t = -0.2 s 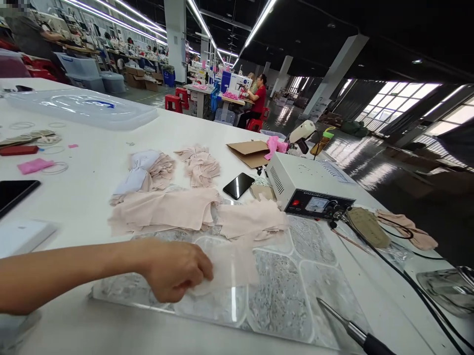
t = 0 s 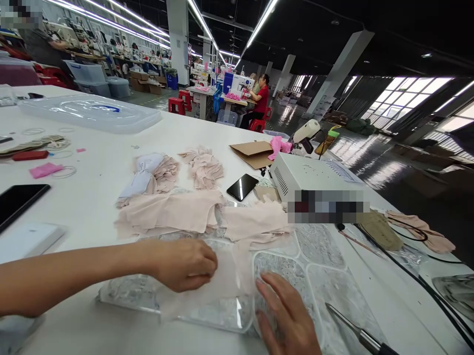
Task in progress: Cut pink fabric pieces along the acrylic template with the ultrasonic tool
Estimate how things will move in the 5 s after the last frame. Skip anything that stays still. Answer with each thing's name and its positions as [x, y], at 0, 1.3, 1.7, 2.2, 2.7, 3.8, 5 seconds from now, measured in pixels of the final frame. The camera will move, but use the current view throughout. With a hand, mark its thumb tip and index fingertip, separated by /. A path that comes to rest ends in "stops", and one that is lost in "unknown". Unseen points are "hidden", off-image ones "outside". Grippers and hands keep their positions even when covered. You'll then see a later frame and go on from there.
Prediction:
sheer pink fabric piece: hidden [235, 297] [239, 297] [236, 297] [244, 289] stops
black handheld ultrasonic tool: [389, 351] [389, 351] [389, 351] [389, 351] [389, 351] outside [410, 312]
right hand: [266, 313]/[259, 288] [285, 276]/[275, 259] [296, 280]/[287, 268] [293, 275]/[283, 267] [340, 341]/[331, 329] outside [382, 296]/[383, 292]

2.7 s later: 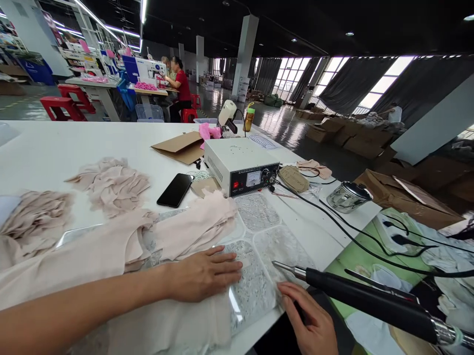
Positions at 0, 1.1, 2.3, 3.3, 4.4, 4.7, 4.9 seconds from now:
black handheld ultrasonic tool: [367, 300] [337, 277] [312, 254] [309, 251] [304, 257] stops
left hand: [225, 290]/[242, 279] [228, 279]/[241, 268] [229, 279]/[240, 268] [228, 281]/[238, 269] [227, 280]/[235, 272] stops
right hand: [285, 298]/[279, 292] [345, 270]/[339, 263] [297, 247]/[297, 243] [290, 242]/[291, 238] [286, 250]/[287, 246] stops

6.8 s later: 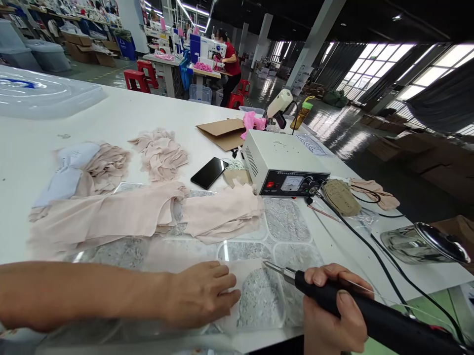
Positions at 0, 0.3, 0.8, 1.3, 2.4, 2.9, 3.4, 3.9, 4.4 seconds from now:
sheer pink fabric piece: [204, 276] [203, 276] [215, 287] [210, 272] [204, 270] stops
black handheld ultrasonic tool: [367, 314] [381, 325] [394, 354] outside outside outside [378, 354] [368, 340] [354, 327]
left hand: [230, 306]/[237, 295] [223, 301]/[224, 305] [221, 285]/[236, 284] [226, 295]/[240, 292] [241, 326]/[256, 300] [236, 325]/[252, 300] [245, 327]/[256, 302] stops
right hand: [339, 289]/[342, 280] [338, 290]/[341, 281] [356, 318]/[355, 305] [367, 350]/[365, 335] outside unknown

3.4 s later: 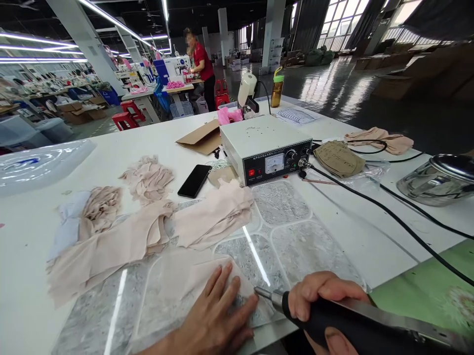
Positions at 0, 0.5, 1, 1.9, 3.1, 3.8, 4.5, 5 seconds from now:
sheer pink fabric piece: [199, 280] [199, 280] [199, 280] [199, 280] [199, 280] [208, 298] [222, 289] [232, 278]
black handheld ultrasonic tool: [355, 331] [342, 317] [325, 305] [313, 288] [307, 282] [381, 341] outside outside
left hand: [252, 326]/[256, 298] [253, 328]/[257, 299] [253, 329]/[256, 298] [255, 330]/[255, 297] [256, 334]/[254, 297] [237, 272]/[236, 272] [259, 276]/[264, 278] [275, 259]/[279, 264]

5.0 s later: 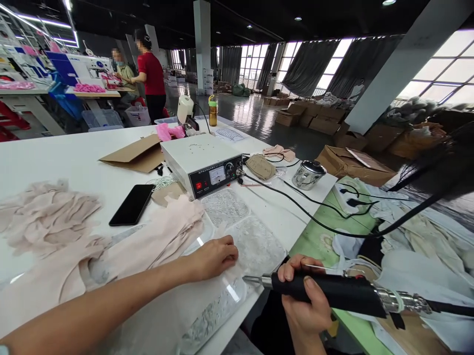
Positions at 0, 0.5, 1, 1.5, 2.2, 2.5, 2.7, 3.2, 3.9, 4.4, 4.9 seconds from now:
black handheld ultrasonic tool: [335, 292] [334, 294] [328, 292] [322, 290] [321, 289] [321, 289] [322, 286] [318, 283] [319, 284] [317, 281] [328, 284]
left hand: [229, 261]/[233, 264] [227, 258]/[230, 264] [231, 270]/[237, 275] [232, 271]/[234, 275] [232, 271]/[234, 275] [231, 271]/[234, 273] [231, 271]/[233, 274] [231, 272]/[232, 275] [232, 274]/[233, 274] [232, 271]/[235, 272] [232, 270]/[239, 269]
right hand: [308, 278]/[307, 267] [309, 279]/[305, 267] [307, 277]/[303, 267] [307, 278]/[304, 268] [308, 277]/[303, 267] [307, 275]/[303, 266] [309, 274]/[305, 264] [301, 269]/[298, 263] stops

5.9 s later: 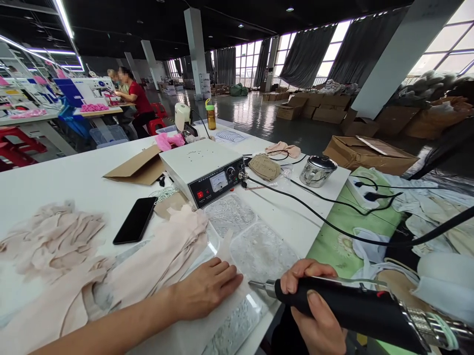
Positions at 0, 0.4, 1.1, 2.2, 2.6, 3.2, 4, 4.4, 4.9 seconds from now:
black handheld ultrasonic tool: [343, 305] [337, 299] [343, 310] [343, 312] [341, 311] [339, 306] [336, 306] [334, 304] [324, 290]
left hand: [228, 285]/[243, 280] [228, 286]/[243, 280] [235, 290]/[246, 284] [225, 291]/[247, 283] [223, 292]/[246, 283] [225, 294]/[244, 282] stops
right hand: [313, 286]/[309, 279] [310, 284]/[306, 276] [314, 290]/[311, 286] [311, 289]/[311, 286] [310, 292]/[310, 288] [311, 286]/[309, 283] [306, 286]/[306, 284] [306, 286]/[305, 282] [293, 273]/[293, 269]

